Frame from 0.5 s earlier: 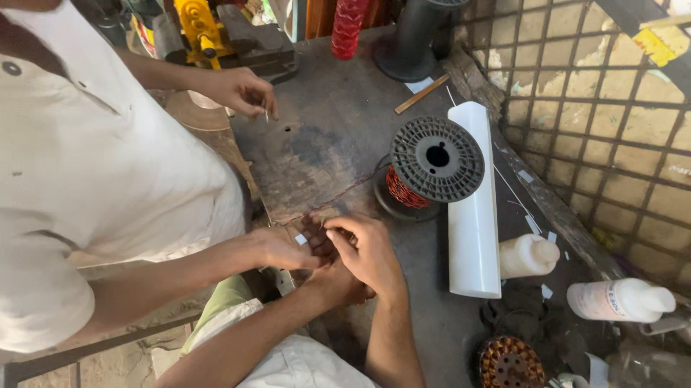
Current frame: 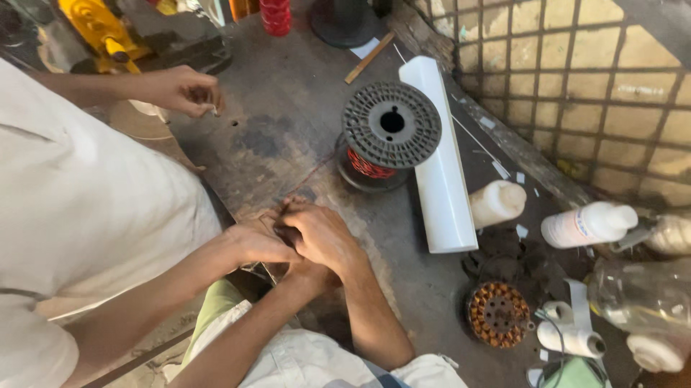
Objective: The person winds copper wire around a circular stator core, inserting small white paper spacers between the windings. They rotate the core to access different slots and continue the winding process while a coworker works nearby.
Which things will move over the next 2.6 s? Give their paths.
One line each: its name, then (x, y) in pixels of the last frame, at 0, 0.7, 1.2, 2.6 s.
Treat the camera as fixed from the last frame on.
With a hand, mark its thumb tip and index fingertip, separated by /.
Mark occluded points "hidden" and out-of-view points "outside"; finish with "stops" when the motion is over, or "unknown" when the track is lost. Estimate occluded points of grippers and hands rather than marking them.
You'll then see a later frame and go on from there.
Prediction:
small white paper spacer: hidden (399, 224) (346, 258) (340, 264)
left hand: (341, 260)/(341, 241) (331, 252)/(326, 233) (329, 256)/(331, 244) (318, 274)/(329, 258)
right hand: (291, 234)/(278, 222) (398, 228)/(400, 224) (349, 261)/(348, 250) (347, 270)/(345, 263)

